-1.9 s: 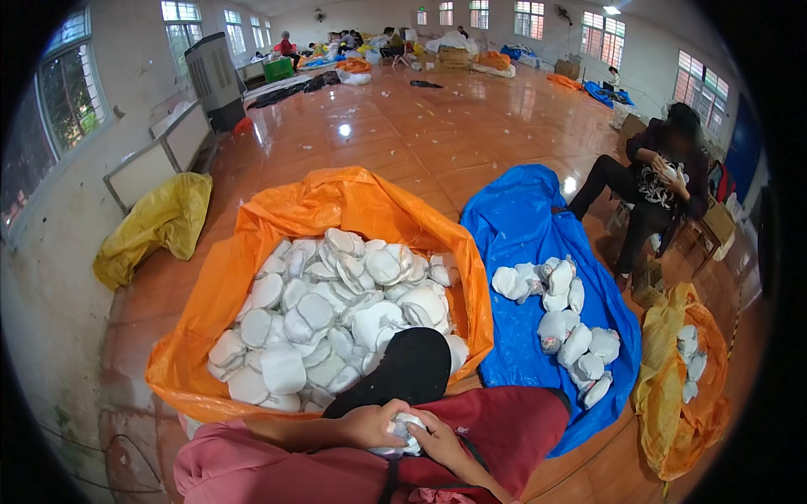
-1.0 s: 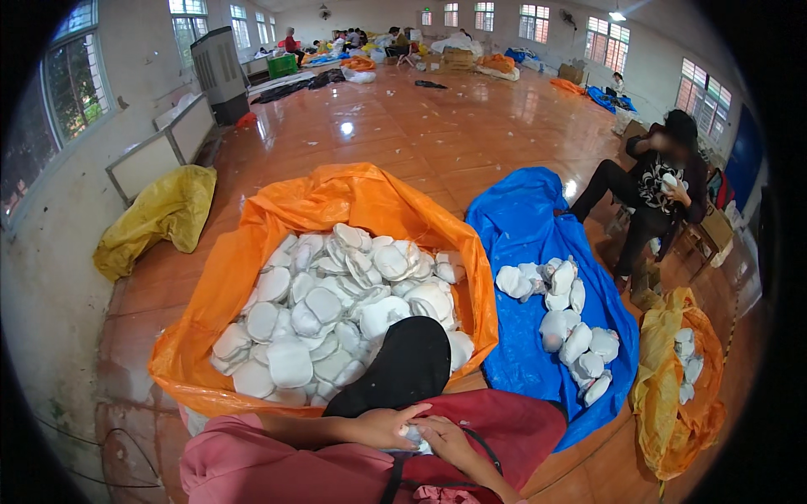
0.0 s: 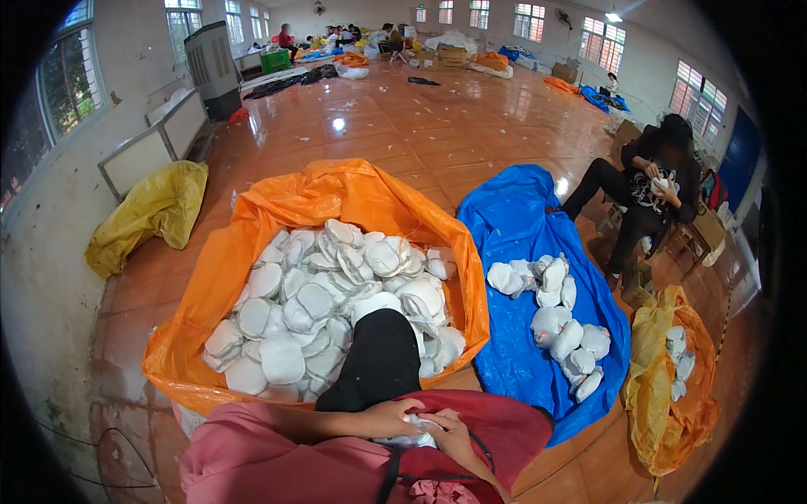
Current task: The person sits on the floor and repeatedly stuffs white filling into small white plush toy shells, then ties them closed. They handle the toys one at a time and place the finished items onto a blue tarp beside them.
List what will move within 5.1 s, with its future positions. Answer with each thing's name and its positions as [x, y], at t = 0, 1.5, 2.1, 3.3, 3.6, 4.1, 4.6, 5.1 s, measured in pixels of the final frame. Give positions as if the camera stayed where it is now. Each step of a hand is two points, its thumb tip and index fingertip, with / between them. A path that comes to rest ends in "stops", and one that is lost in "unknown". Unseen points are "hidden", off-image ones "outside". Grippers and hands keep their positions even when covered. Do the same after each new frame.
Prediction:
white plush doll with grey hair and cartoon face: [416, 431] [429, 438] [465, 412] [447, 425] [441, 422] [432, 418] [417, 427] [417, 424]
left hand: [420, 434]/[423, 406] [419, 450]/[427, 447] [450, 424]/[461, 403] [432, 422]/[461, 405] [442, 415]/[461, 400] [438, 399]/[447, 392] [422, 411]/[433, 409] [429, 409]/[437, 401]
right hand: [424, 425]/[423, 414] [433, 420]/[425, 424] [490, 403]/[481, 401] [462, 400]/[455, 408] [461, 401]/[456, 402] [448, 409]/[451, 400] [422, 427]/[430, 427] [423, 441]/[440, 428]

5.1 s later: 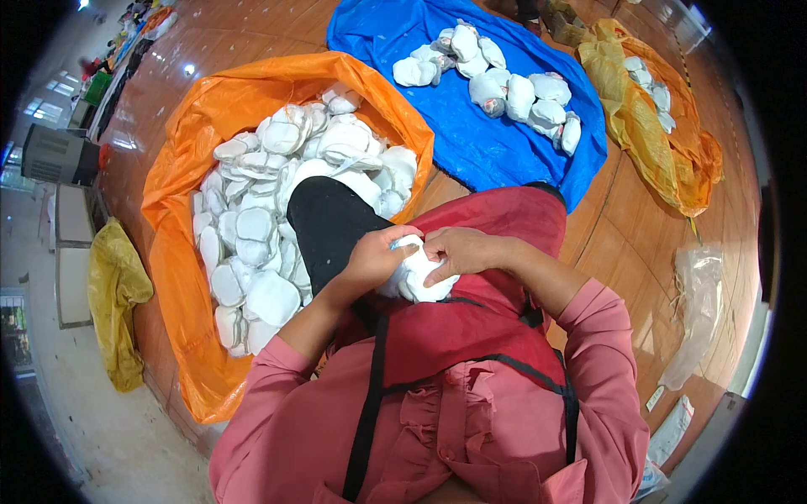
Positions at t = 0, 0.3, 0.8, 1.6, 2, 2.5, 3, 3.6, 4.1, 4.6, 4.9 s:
white plush doll with grey hair and cartoon face: [415, 271] [412, 261] [411, 241] [425, 239] [437, 217] [428, 216] [415, 211] [425, 212] [457, 246] [433, 258] [439, 264]
left hand: [415, 248]/[418, 234] [412, 235]/[409, 223] [412, 212]/[412, 206] [412, 209]/[434, 217] [393, 214]/[416, 206] [426, 212]/[417, 194] [408, 195]/[398, 181] [432, 218]/[395, 194] [445, 253]/[433, 221] [442, 249]/[432, 235] [441, 251]/[437, 244]
right hand: [432, 286]/[440, 260] [429, 274]/[433, 256] [433, 261]/[431, 245] [449, 226]/[456, 216] [458, 213]/[466, 208] [441, 215]/[444, 215] [439, 224]/[434, 222] [437, 218]/[438, 219] [467, 223]/[475, 217] [443, 244]/[445, 232] [450, 252]/[449, 242]

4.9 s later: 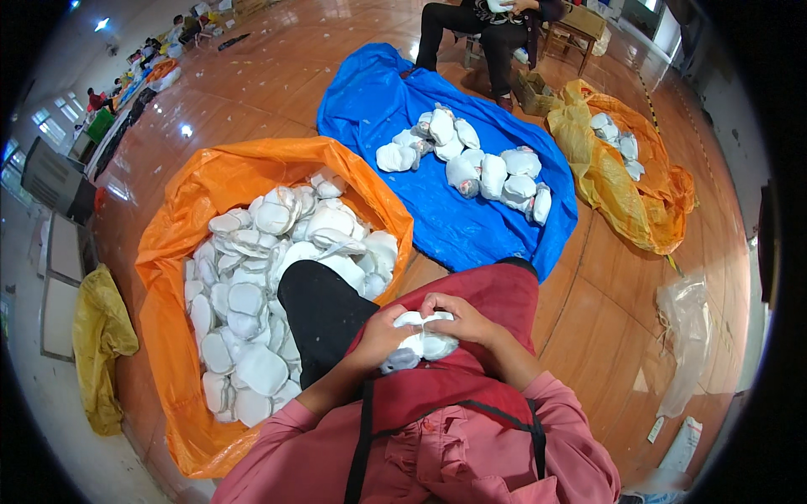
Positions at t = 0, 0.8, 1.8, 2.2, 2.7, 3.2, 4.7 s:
white plush doll with grey hair and cartoon face: [419, 339] [399, 328] [402, 310] [410, 316] [404, 300] [413, 300] [418, 301]
left hand: [420, 328]/[416, 321] [398, 314]/[388, 307] [395, 296]/[383, 285] [410, 311]/[395, 280] [403, 310]/[389, 279] [400, 305]/[390, 295] [404, 305]/[401, 306]
right hand: [428, 328]/[427, 319] [418, 328]/[414, 321] [418, 308]/[425, 290] [426, 305]/[433, 300] [422, 310]/[411, 299] [436, 294]/[429, 297] [438, 289]/[427, 292]

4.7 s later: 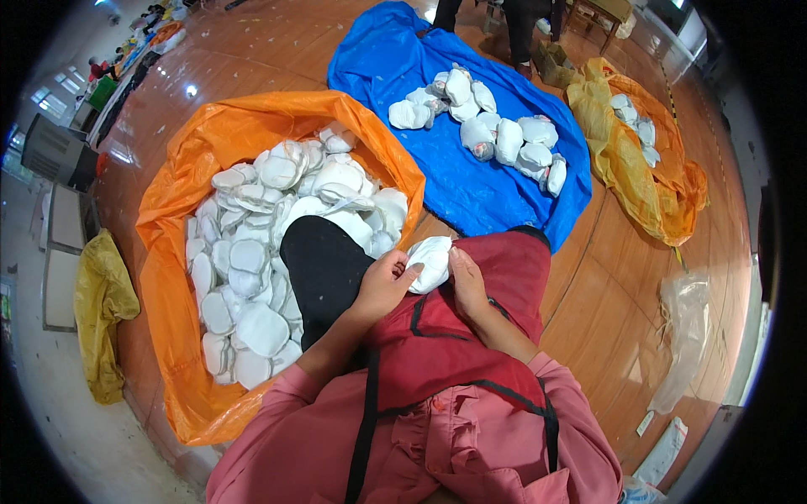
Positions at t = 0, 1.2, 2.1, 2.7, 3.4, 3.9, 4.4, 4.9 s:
left hand: [414, 267]/[410, 268] [428, 267]/[411, 273] [432, 280]/[427, 250] [433, 275]/[423, 270] [404, 238]/[391, 241] [425, 265]/[417, 248] [399, 255]/[411, 258] [422, 270]/[414, 248]
right hand: [450, 252]/[438, 255] [428, 288]/[416, 273] [465, 264]/[439, 251] [457, 252]/[445, 256] [439, 272]/[435, 266] [445, 259]/[438, 254] [428, 276]/[429, 252] [425, 280]/[420, 269]

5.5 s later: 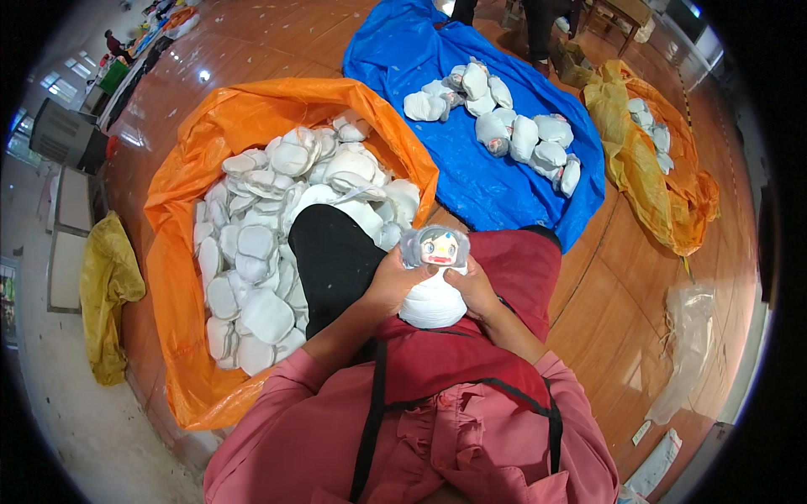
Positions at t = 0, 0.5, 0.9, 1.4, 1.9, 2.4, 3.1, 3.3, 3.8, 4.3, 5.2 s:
white plush doll with grey hair and cartoon face: [434, 276] [433, 272] [435, 269] [427, 231] [437, 233] [438, 238] [438, 235] [444, 233] [415, 223] [439, 252] [453, 244]
left hand: [437, 265]/[428, 239] [447, 274]/[428, 243] [426, 240]/[434, 238] [396, 216]/[405, 213] [417, 227]/[424, 224] [421, 234]/[426, 229] [416, 234]/[422, 229] [422, 233]/[426, 226] [390, 222]/[398, 214] [425, 225]/[432, 227] [436, 258]/[422, 252]
right hand: [444, 271]/[436, 250] [458, 242]/[444, 231] [465, 234]/[442, 237] [457, 249]/[453, 253] [455, 253]/[450, 251] [445, 263]/[444, 245] [452, 257]/[447, 248] [462, 254]/[457, 248] [477, 250]/[470, 239] [457, 286]/[451, 261] [462, 243]/[464, 224]

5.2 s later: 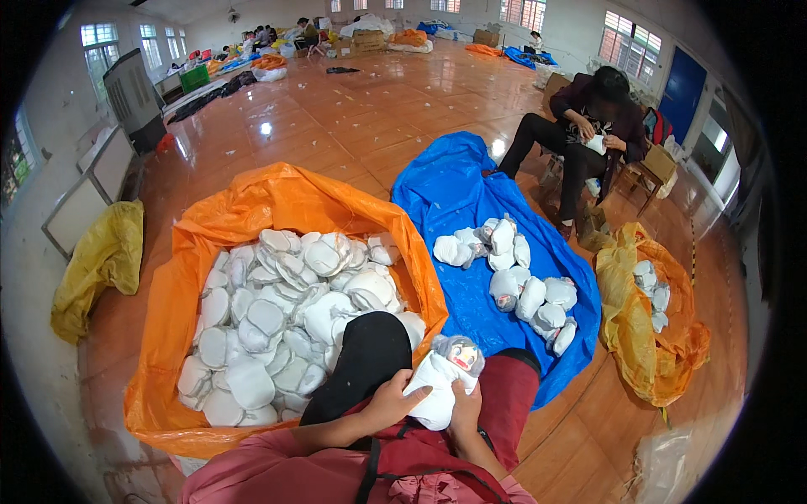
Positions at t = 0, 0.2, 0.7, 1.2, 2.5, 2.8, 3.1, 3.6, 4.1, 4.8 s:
white plush doll with grey hair and cartoon face: [444, 381] [449, 380] [453, 375] [521, 307] [539, 255] stops
flat white plush toy shell: [250, 383] [250, 383] [250, 383] [250, 383] [248, 383] [248, 375] [269, 337] [304, 318] [296, 324] [445, 328]
left hand: [429, 389]/[417, 381] [426, 392]/[416, 391] [379, 371]/[385, 358] [300, 382]/[298, 376] [244, 390]/[245, 397] [240, 375]/[242, 379] [257, 344]/[260, 343] [280, 329]/[282, 315] [280, 336]/[267, 322] [424, 351]/[432, 345]
right hand: [453, 381]/[459, 366] [462, 376]/[463, 365] [471, 371]/[466, 363] [535, 316]/[528, 318] [528, 358]/[525, 354] [508, 360]/[505, 354] [442, 402]/[441, 392] [452, 373]/[450, 371] [455, 355]/[458, 342] [474, 330]/[460, 319]

